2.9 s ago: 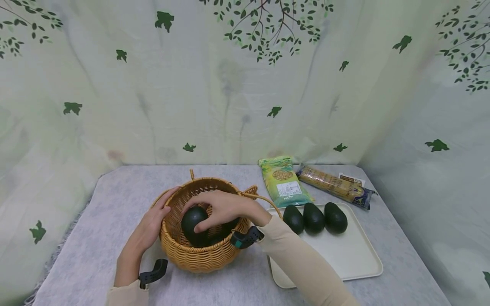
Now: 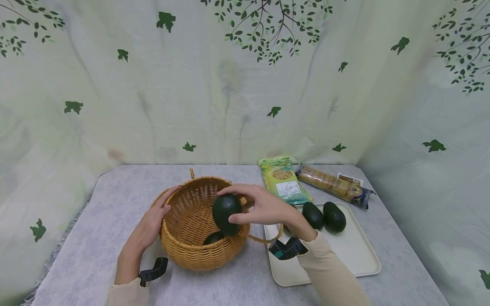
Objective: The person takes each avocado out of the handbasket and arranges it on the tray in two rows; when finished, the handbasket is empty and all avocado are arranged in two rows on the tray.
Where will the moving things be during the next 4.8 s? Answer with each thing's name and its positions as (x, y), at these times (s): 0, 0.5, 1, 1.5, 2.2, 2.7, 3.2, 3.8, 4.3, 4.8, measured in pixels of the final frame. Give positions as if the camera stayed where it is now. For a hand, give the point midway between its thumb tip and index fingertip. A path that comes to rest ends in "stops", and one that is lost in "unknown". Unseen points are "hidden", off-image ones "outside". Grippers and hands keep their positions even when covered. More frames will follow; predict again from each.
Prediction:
dark green avocado: (227, 214) (239, 217) (254, 221) (271, 226) (289, 234) (299, 244) (302, 253) stops
right hand: (217, 206) (230, 208) (245, 212) (262, 218) (280, 226) (290, 233) (293, 244) stops

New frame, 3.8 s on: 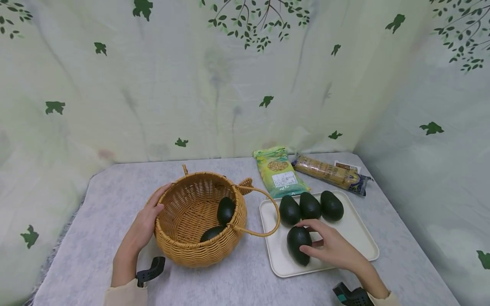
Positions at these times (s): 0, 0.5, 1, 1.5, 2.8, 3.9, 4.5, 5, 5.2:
right hand: (290, 237) (291, 237) (290, 239) (292, 240) (266, 199) (218, 186) (196, 189) (185, 194) (183, 197)

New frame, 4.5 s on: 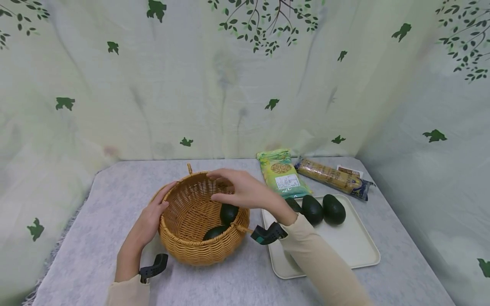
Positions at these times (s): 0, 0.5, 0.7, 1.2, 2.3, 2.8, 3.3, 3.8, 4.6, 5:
right hand: (202, 187) (191, 193) (188, 195) (186, 198) (184, 205) (187, 212) (190, 218) (194, 221) (202, 221) (202, 220)

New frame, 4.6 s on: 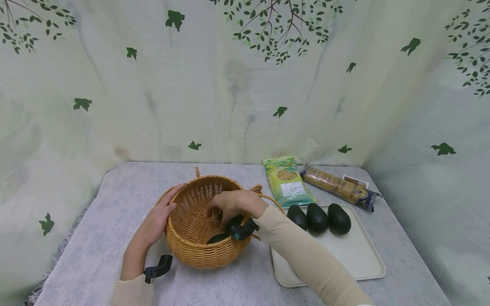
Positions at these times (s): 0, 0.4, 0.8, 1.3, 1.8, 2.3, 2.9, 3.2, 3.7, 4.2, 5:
dark green avocado: (231, 221) (230, 221) (225, 222) (221, 222) (221, 219) (214, 219) (212, 215) (215, 210) (224, 206) (236, 209) (265, 213)
right hand: (208, 223) (208, 222) (203, 214) (204, 220) (204, 222) (198, 217) (199, 209) (204, 200) (215, 196) (229, 198) (256, 201)

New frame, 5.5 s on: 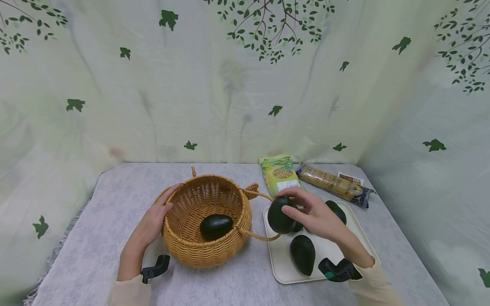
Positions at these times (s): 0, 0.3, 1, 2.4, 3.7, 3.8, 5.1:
dark green avocado: (282, 215) (293, 220) (321, 235) (328, 250) stops
right hand: (272, 202) (284, 206) (309, 220) (313, 238) (316, 237) (316, 237) (290, 193)

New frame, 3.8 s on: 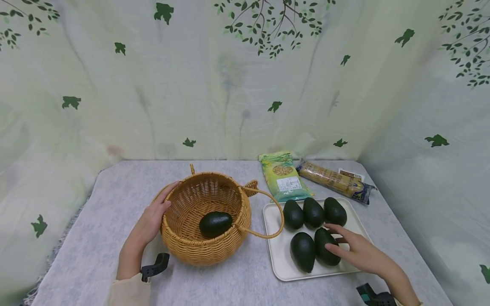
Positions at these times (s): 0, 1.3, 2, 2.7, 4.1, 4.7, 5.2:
right hand: (316, 234) (290, 191) (251, 182) (224, 184) (188, 202) (188, 205) (191, 210)

